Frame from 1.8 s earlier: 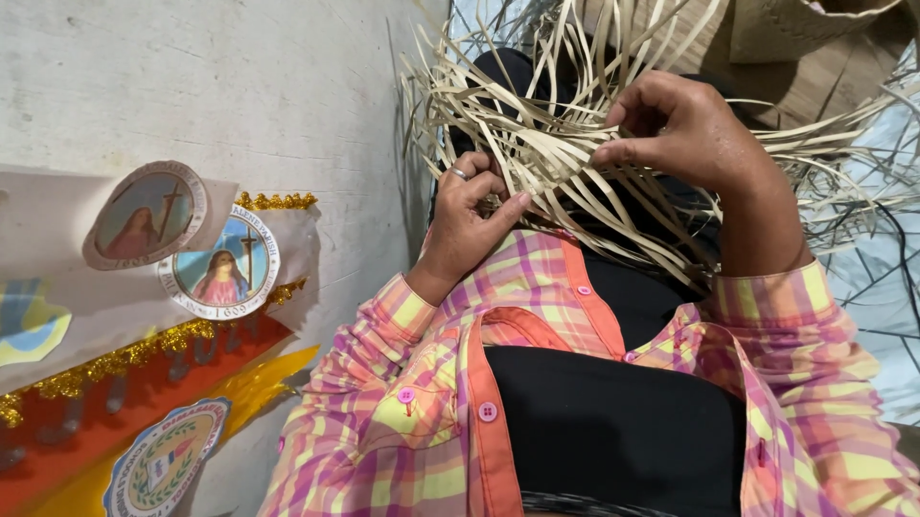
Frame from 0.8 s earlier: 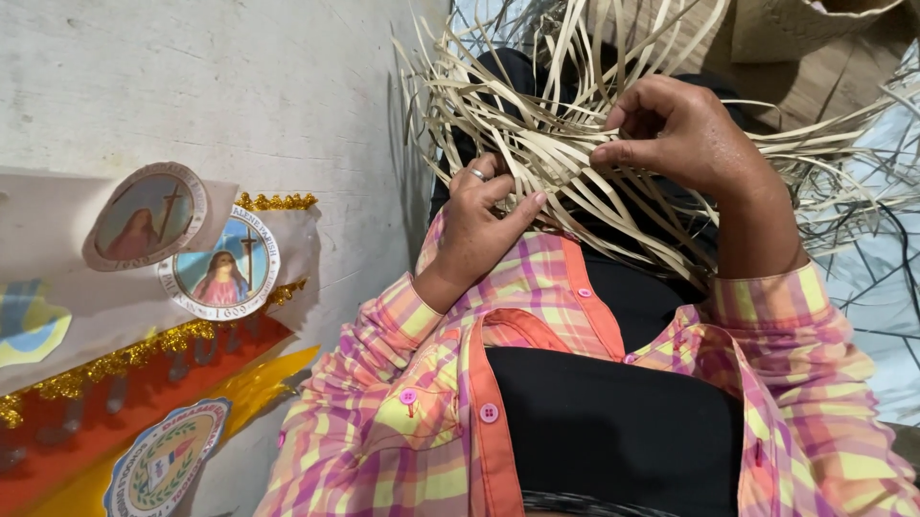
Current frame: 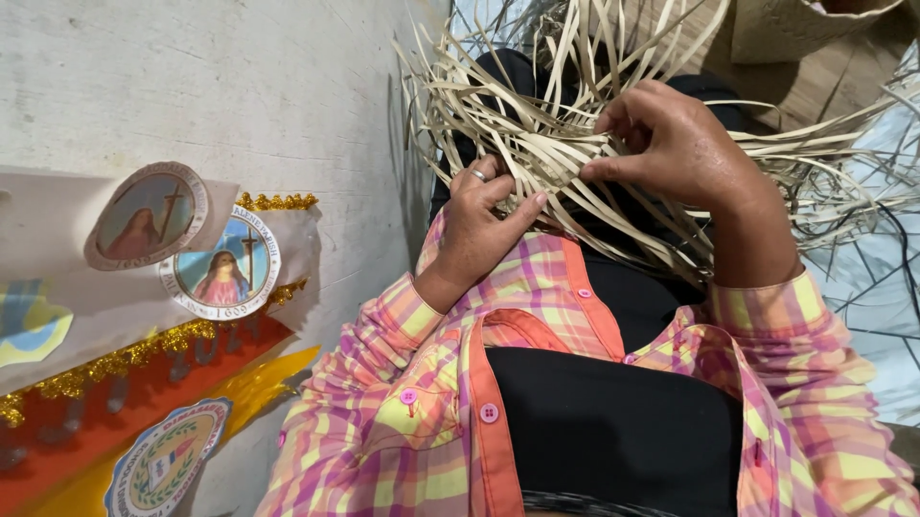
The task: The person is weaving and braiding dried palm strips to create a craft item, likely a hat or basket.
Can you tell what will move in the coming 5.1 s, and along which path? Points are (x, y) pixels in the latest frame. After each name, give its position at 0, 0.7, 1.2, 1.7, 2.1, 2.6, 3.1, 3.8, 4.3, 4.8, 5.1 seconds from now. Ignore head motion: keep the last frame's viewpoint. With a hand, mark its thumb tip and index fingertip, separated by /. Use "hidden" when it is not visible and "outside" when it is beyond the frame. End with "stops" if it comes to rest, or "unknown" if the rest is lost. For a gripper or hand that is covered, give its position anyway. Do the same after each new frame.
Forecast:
left hand: (539, 201)/(522, 200) (541, 200)/(548, 188) (541, 199)/(550, 188) (545, 200)/(559, 181) stops
right hand: (587, 179)/(610, 139) (589, 175)/(611, 134) (587, 173)/(613, 136) (588, 175)/(612, 136) (585, 174)/(612, 137) (582, 176)/(608, 135) (683, 129)/(648, 128) (638, 150)/(612, 150) (677, 125)/(632, 122) (651, 145)/(612, 140) (646, 155)/(606, 148)

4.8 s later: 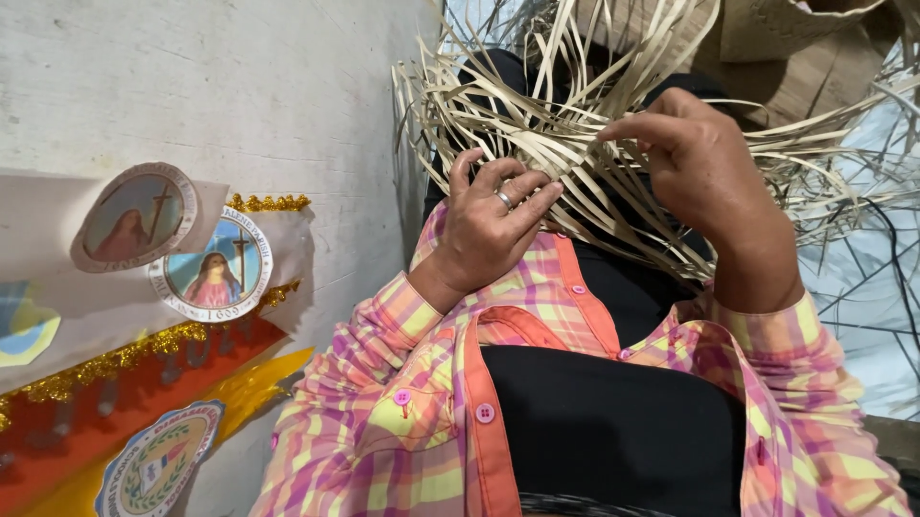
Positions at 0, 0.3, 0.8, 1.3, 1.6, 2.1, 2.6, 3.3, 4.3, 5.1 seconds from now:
partly woven palm strip basket: (561, 151) (557, 151) (554, 149) (553, 150) (553, 150) (560, 151) (556, 151) (553, 149) (542, 156) (545, 156)
left hand: (544, 204)/(558, 184) (544, 205)/(557, 185) (541, 206)/(556, 184) (543, 207)/(555, 186) (543, 207)/(556, 185) (541, 208)/(557, 186) (541, 209)/(556, 188) (543, 206)/(555, 184) (488, 196)/(504, 190) (504, 208)/(533, 199)
right hand: (645, 145)/(606, 139) (639, 155)/(600, 148) (624, 170)/(581, 163) (614, 177)/(576, 170) (606, 166)/(579, 161) (667, 129)/(620, 124) (637, 148)/(595, 149) (612, 167)/(579, 163) (579, 175)/(589, 166) (585, 174)/(589, 167)

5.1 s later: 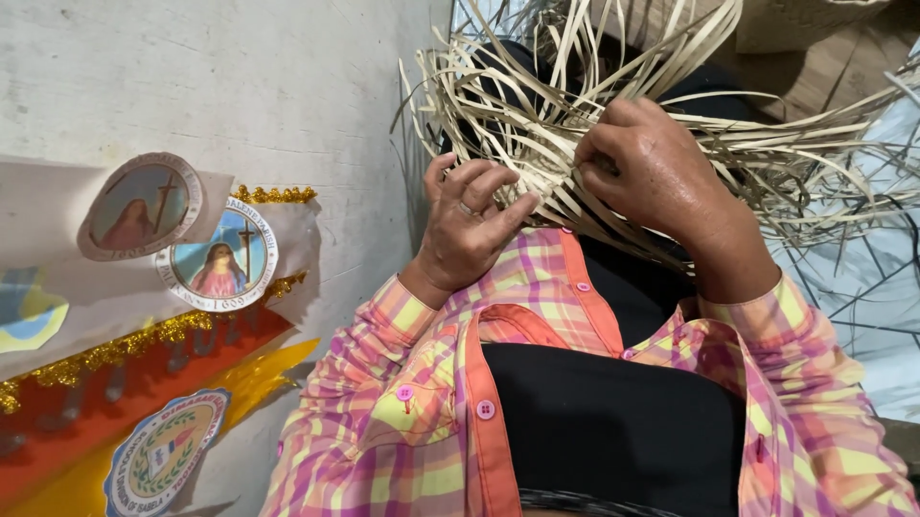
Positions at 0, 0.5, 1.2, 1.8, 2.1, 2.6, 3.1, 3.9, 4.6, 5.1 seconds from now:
partly woven palm strip basket: (549, 151) (550, 151) (549, 150) (553, 146) (554, 145) (564, 136) (560, 140) (574, 137) (557, 150) (563, 163)
left hand: (507, 203)/(536, 193) (522, 204)/(546, 181) (525, 204)/(549, 181) (553, 197)/(567, 171) (549, 192)/(567, 168) (577, 174)/(594, 164) (430, 51)/(439, 47) (564, 145)/(554, 139) (488, 106)/(488, 109) (535, 173)/(530, 179)
right hand: (589, 169)/(593, 162) (588, 170)/(594, 161) (588, 166)/(592, 163) (587, 171)/(595, 162) (587, 172)/(596, 161) (590, 163)/(598, 152) (582, 157)/(594, 149) (573, 146)/(580, 132) (583, 157)/(592, 154) (593, 182)/(591, 173)

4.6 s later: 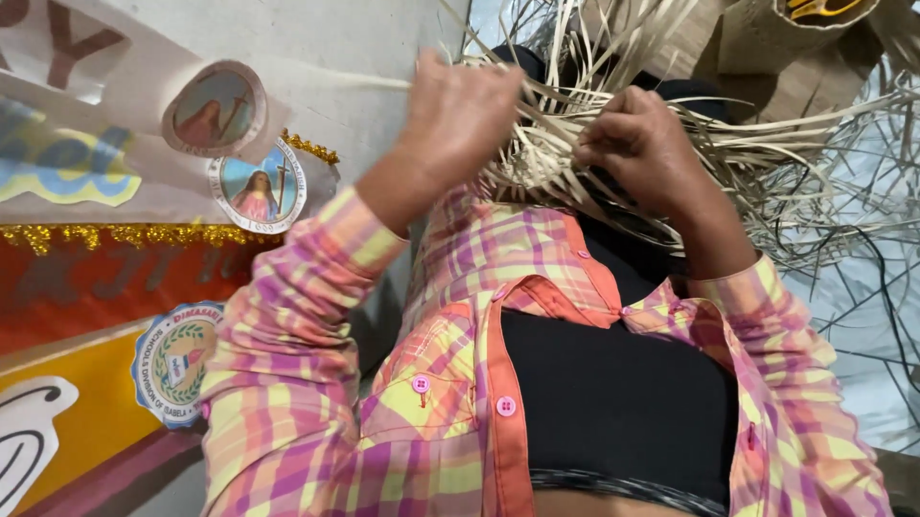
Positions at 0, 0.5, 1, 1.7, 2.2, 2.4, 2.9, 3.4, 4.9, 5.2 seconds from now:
left hand: (496, 98)/(495, 102) (534, 159)/(527, 167) (525, 186)/(517, 194) (544, 184)/(551, 175) (539, 162)/(538, 170) (537, 153)/(537, 165) (530, 161)/(539, 170) (532, 190)/(529, 194) (521, 188)/(523, 188) (498, 159)/(501, 156)
right hand: (575, 152)/(583, 150) (583, 175)/(581, 166) (605, 129)/(597, 108) (582, 139)/(549, 92) (569, 178)/(540, 115) (569, 185)/(540, 123) (570, 178)/(548, 127) (567, 159)/(545, 132) (561, 135)/(566, 141) (598, 114)/(597, 92)

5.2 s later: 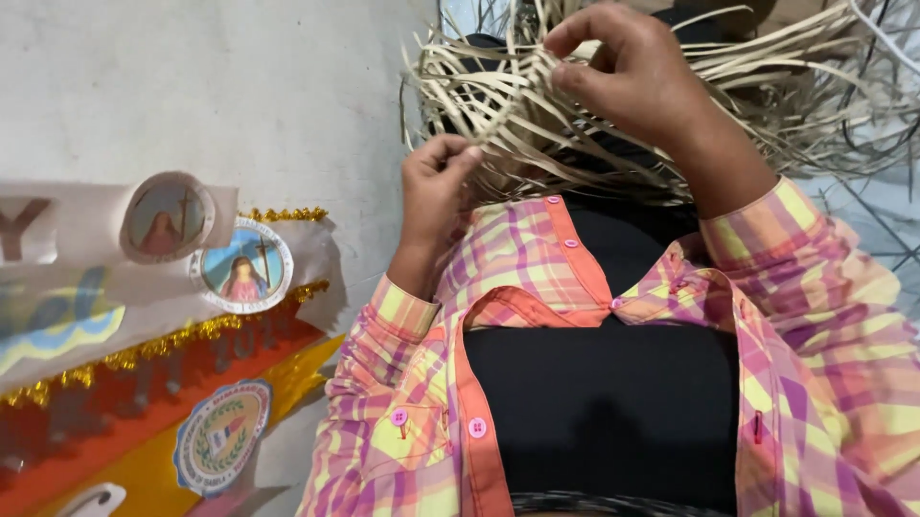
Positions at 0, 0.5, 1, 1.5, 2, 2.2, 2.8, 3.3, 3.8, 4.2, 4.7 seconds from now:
partly woven palm strip basket: (525, 109) (517, 107) (524, 104) (564, 99) (546, 96) (543, 100) (570, 90) (576, 93) (562, 97) (571, 90) (571, 91)
left hand: (475, 156)/(477, 152) (461, 139)/(459, 143) (484, 154)/(481, 157) (537, 165)/(537, 169) (533, 165)/(539, 165) (538, 166)/(538, 167) (549, 156)/(552, 156) (540, 144)/(547, 148) (539, 130)/(546, 128) stops
right hand: (559, 79)/(552, 56) (526, 226)/(530, 206) (549, 174)/(548, 154) (599, 133)/(588, 115) (553, 146)/(550, 131) (555, 123)/(552, 113) (575, 191)/(576, 186) (564, 208)/(568, 194) (579, 148)/(595, 143) (576, 162)/(580, 164) (681, 18)/(631, 24)

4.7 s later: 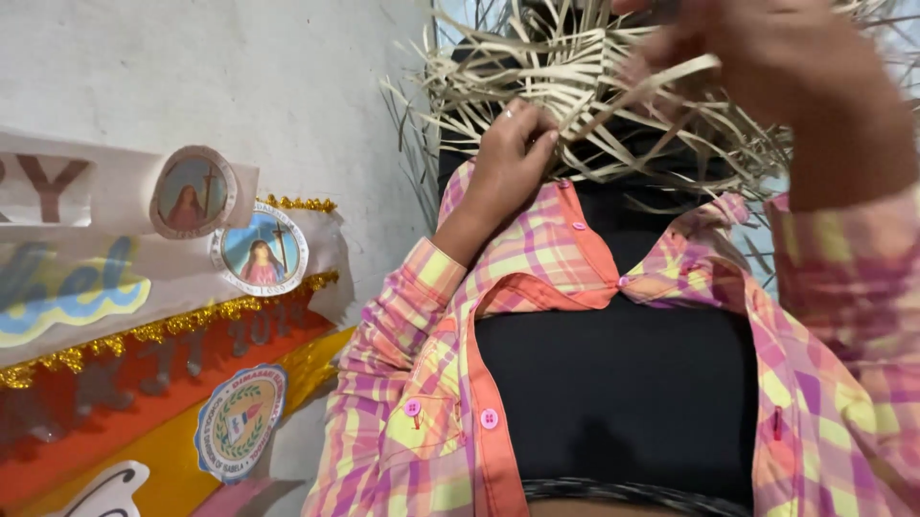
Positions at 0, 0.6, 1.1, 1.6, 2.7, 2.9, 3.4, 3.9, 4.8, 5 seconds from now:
partly woven palm strip basket: (578, 89) (573, 66) (561, 77) (567, 94) (598, 81) (593, 86) (569, 81) (564, 86) (563, 70) (566, 73)
left hand: (550, 135)/(550, 133) (547, 113)/(554, 110) (547, 101)/(554, 100) (544, 98)/(545, 100) (573, 103)/(565, 103) (560, 124)/(559, 120) (576, 127)/(564, 122) (544, 131)/(553, 112) (550, 107)/(557, 92) (554, 114)/(559, 99)
right hand: (688, 12)/(637, 20) (568, 122)/(581, 127) (570, 88)/(575, 52) (522, 103)/outside (629, 102)/(616, 108) (630, 115)/(632, 106) (593, 119)/(588, 112) (585, 50)/(584, 56) (574, 82)/(615, 90) (569, 103)/(578, 133)

